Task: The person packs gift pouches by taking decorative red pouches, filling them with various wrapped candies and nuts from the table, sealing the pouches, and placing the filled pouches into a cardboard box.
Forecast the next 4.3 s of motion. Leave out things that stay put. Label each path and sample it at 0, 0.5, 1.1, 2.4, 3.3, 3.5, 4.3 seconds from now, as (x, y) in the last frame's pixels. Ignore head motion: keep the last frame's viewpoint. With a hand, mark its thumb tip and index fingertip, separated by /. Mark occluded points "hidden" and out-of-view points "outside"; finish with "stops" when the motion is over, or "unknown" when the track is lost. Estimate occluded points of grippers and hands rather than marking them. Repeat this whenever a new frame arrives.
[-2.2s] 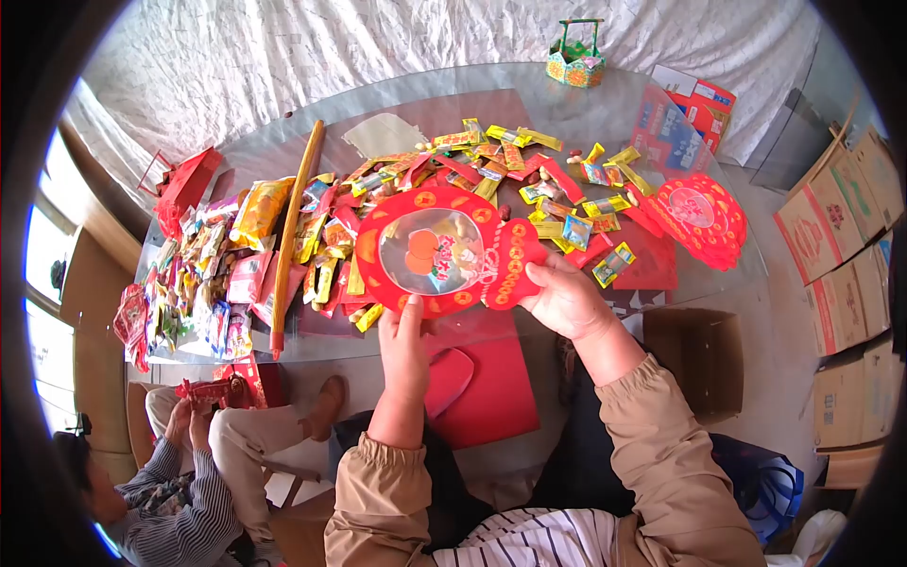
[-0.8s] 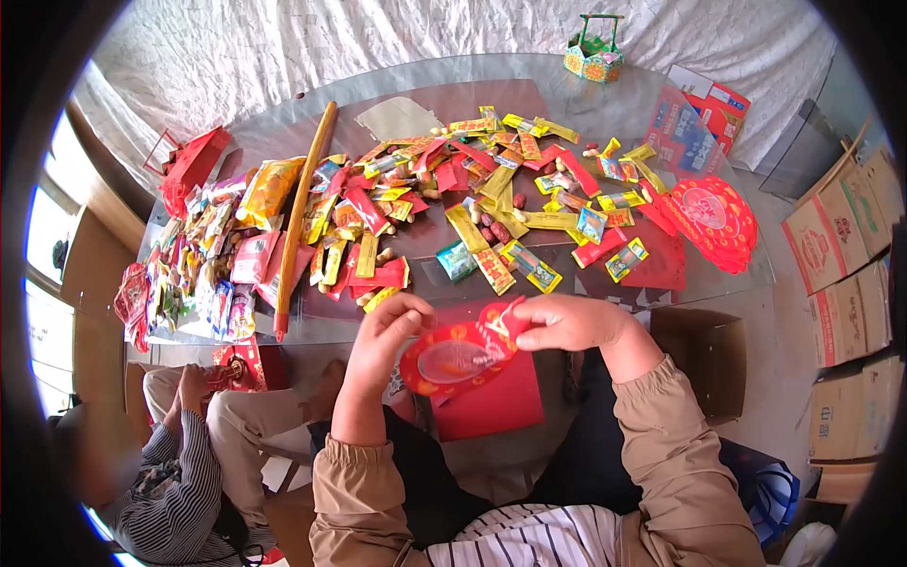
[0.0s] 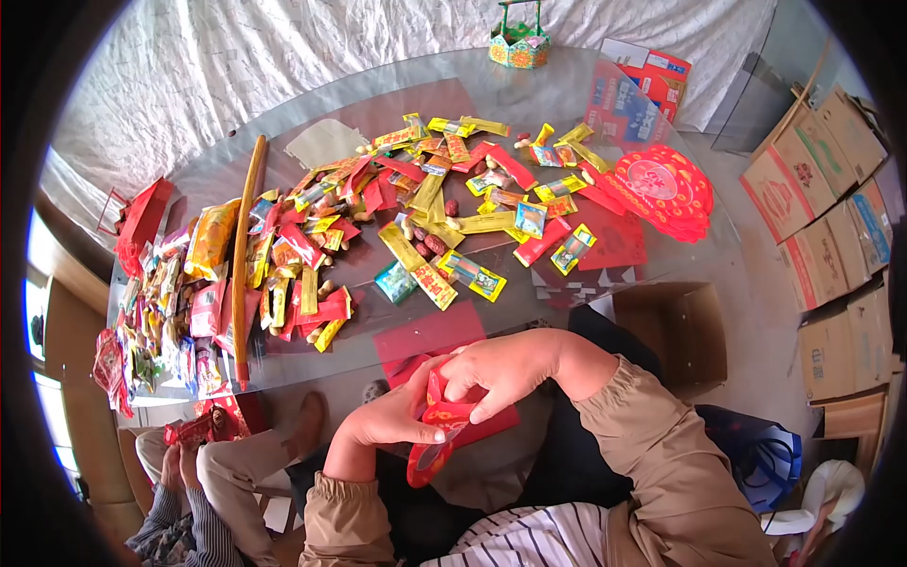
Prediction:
red gift pouch with clear window: (437, 432) (448, 429) (468, 404) (479, 390) (437, 383) (427, 374) (442, 380)
handful of peanuts and red dates: (421, 238) (421, 238) (421, 238) (407, 230) (429, 194) (417, 226) (425, 325)
left hand: (450, 442)/(450, 358) (454, 438)/(465, 387) (465, 425)/(467, 376) (472, 411)/(477, 364) (443, 405)/(462, 361) (434, 392)/(449, 344) (449, 387)/(454, 351)
right hand: (481, 421)/(477, 406) (478, 413)/(480, 398) (423, 320)/(409, 294) (405, 248)/(408, 221) (427, 178)/(422, 186) (424, 192)/(406, 213) (427, 313)/(399, 321)

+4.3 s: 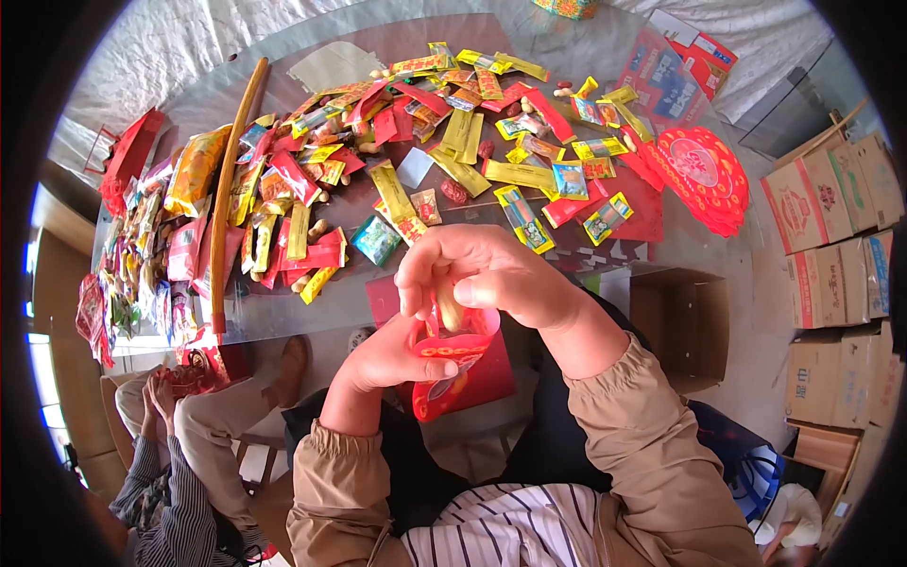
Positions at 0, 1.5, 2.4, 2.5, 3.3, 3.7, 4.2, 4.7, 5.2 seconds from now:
red gift pouch with clear window: (451, 357) (458, 362) (445, 352) (426, 352) (406, 347) (389, 344) (392, 339) (388, 339) (384, 340)
red date and peanut: hidden hidden (395, 214) (395, 214) (398, 217) (371, 264) hidden hidden hidden
small dark candy: hidden hidden hidden hidden hidden hidden (419, 180) (428, 175) (382, 228)
left hand: (460, 369)/(467, 322) (438, 369)/(442, 333) (444, 386)/(460, 322) (429, 380)/(453, 312) (410, 371)/(433, 305) (391, 362)/(414, 291) (397, 361)/(420, 298) (392, 360)/(418, 293) (381, 356)/(410, 281)
right hand: (454, 288)/(411, 291) (327, 201)/(322, 169) (407, 187)/(398, 174) (398, 183)/(394, 150) (404, 230)/(396, 216) (368, 268)/(362, 258) (427, 190)/(423, 176) (434, 180)/(436, 170) (387, 235)/(366, 226)

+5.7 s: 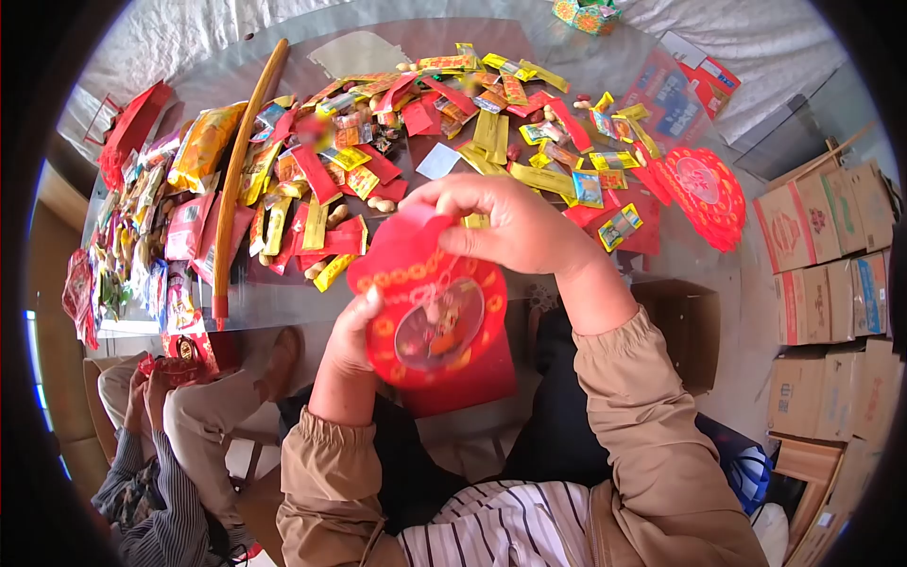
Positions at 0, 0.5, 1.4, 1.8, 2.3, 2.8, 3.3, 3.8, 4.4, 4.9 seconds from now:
red gift pouch with clear window: (429, 305) (426, 222) (463, 225) (475, 237) (467, 232) (495, 326) (448, 401) (418, 392) (421, 386) (464, 389)
left hand: (370, 289)/(418, 264) (346, 246)/(396, 211) (369, 244)/(421, 212) (460, 264)/(456, 238) (448, 251)/(438, 229) (463, 324)/(464, 285) (418, 372)/(442, 314) (397, 396)/(425, 298) (441, 404)/(438, 320) (476, 411)/(470, 342)
right hand: (437, 241)/(446, 228) (476, 207)/(471, 187) (527, 197)/(528, 198) (530, 205)/(527, 202) (528, 204)/(523, 200) (599, 297)/(507, 291) (505, 379)/(481, 347) (438, 386)/(443, 376) (448, 373)/(444, 363) (468, 285)/(469, 272)

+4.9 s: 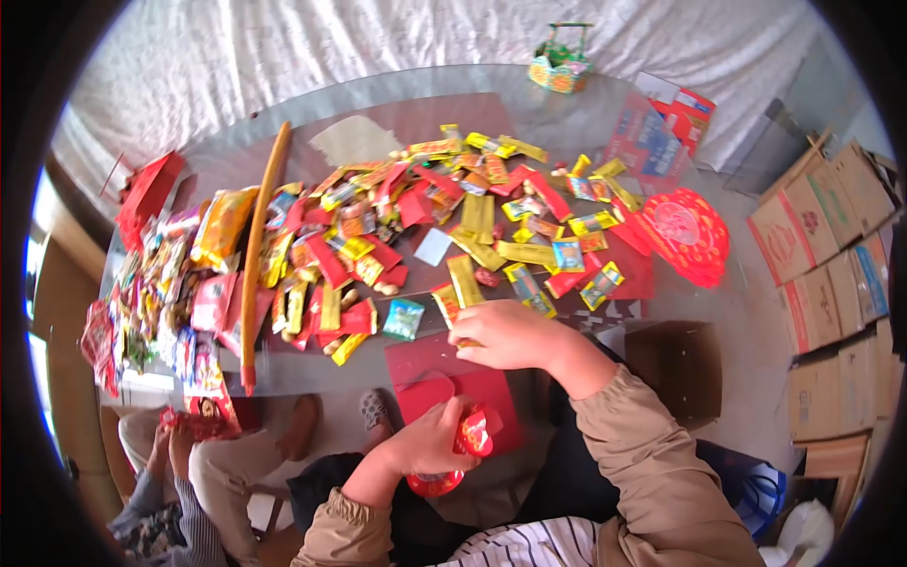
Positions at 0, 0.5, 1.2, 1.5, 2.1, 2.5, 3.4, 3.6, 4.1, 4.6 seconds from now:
red gift pouch with clear window: (468, 442) (487, 445) (497, 451) (518, 434) (510, 431) (493, 418) (473, 425) (458, 433) (387, 414) (397, 393)
small yellowish wrapped snack: hidden hidden hidden hidden hidden hidden hidden (392, 226) (386, 324) hidden
left hand: (478, 461)/(471, 402) (494, 461)/(492, 405) (510, 470)/(506, 413) (522, 455)/(525, 399) (504, 448)/(511, 396) (486, 435)/(493, 381) (477, 441)/(490, 391) (473, 451)/(489, 397) (370, 415)/(409, 355) (381, 390)/(431, 348)
right hand: (463, 355)/(463, 344) (460, 353)/(452, 336) (471, 381)/(451, 342) (458, 365)/(449, 334) (397, 327)/(397, 307) (313, 255)/(305, 207) (394, 230)/(381, 210) (397, 229)/(390, 210) (401, 324)/(401, 304) (423, 353)/(419, 343)

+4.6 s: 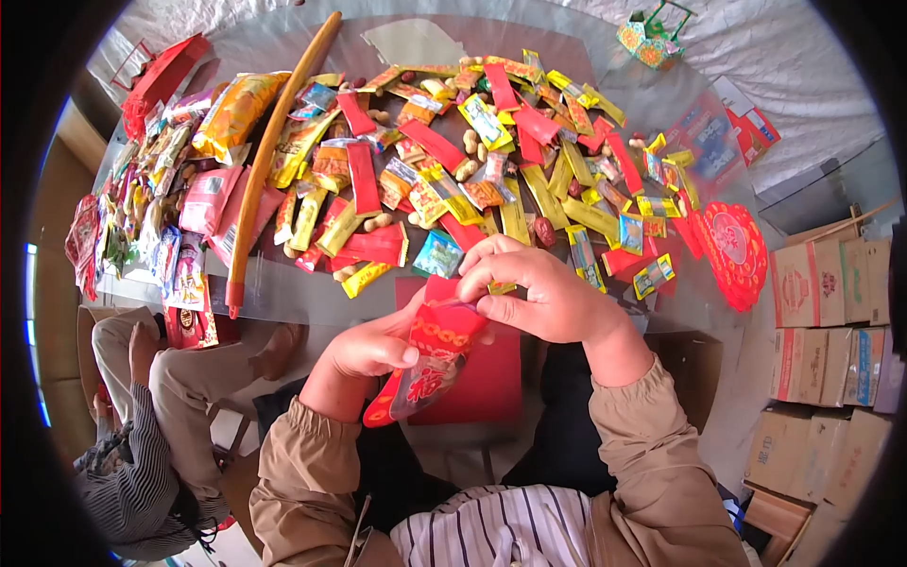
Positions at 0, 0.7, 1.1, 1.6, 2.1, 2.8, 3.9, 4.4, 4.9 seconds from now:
red gift pouch with clear window: (429, 357) (465, 370) (459, 321) (469, 252) (467, 273) (465, 272) (459, 271) (455, 297) (450, 308)
left hand: (416, 356)/(474, 303) (458, 336)/(507, 319) (391, 259)/(491, 286) (425, 273)/(440, 244) (435, 281)/(443, 255) (447, 283)/(443, 258) (437, 275)/(438, 251) (434, 284)/(433, 262) (438, 296)/(437, 277)
right hand: (477, 316)/(470, 300) (504, 336)/(500, 306) (507, 284)/(501, 267) (530, 236)/(538, 225) (519, 286)/(509, 259) (511, 266)/(515, 237) (494, 283)/(483, 272) (496, 312)/(470, 281) (488, 336)/(459, 300)

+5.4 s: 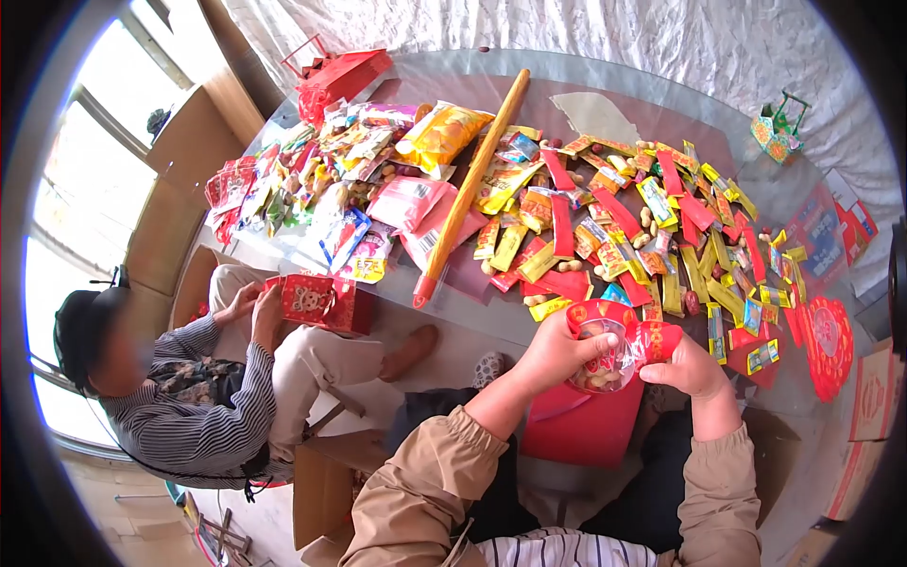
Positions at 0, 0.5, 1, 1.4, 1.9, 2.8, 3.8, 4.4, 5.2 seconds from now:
red gift pouch with clear window: (616, 347) (607, 357) (604, 363) (599, 360) (579, 350) (575, 352) (510, 439) (497, 482) (518, 475)
left hand: (615, 339)/(615, 325) (608, 348)/(609, 333) (602, 353)/(604, 344) (591, 351)/(595, 337) (562, 338)/(565, 322) (559, 335)/(561, 321) (471, 435)/(477, 411) (455, 481)/(480, 446) (486, 476)/(508, 433)
right hand: (642, 375)/(625, 350) (633, 381)/(619, 362) (629, 381)/(622, 369) (627, 377)/(621, 362) (664, 322)/(653, 316) (637, 351)/(647, 343) (623, 361)/(635, 365) (629, 352)/(641, 360) (630, 357)/(642, 364)

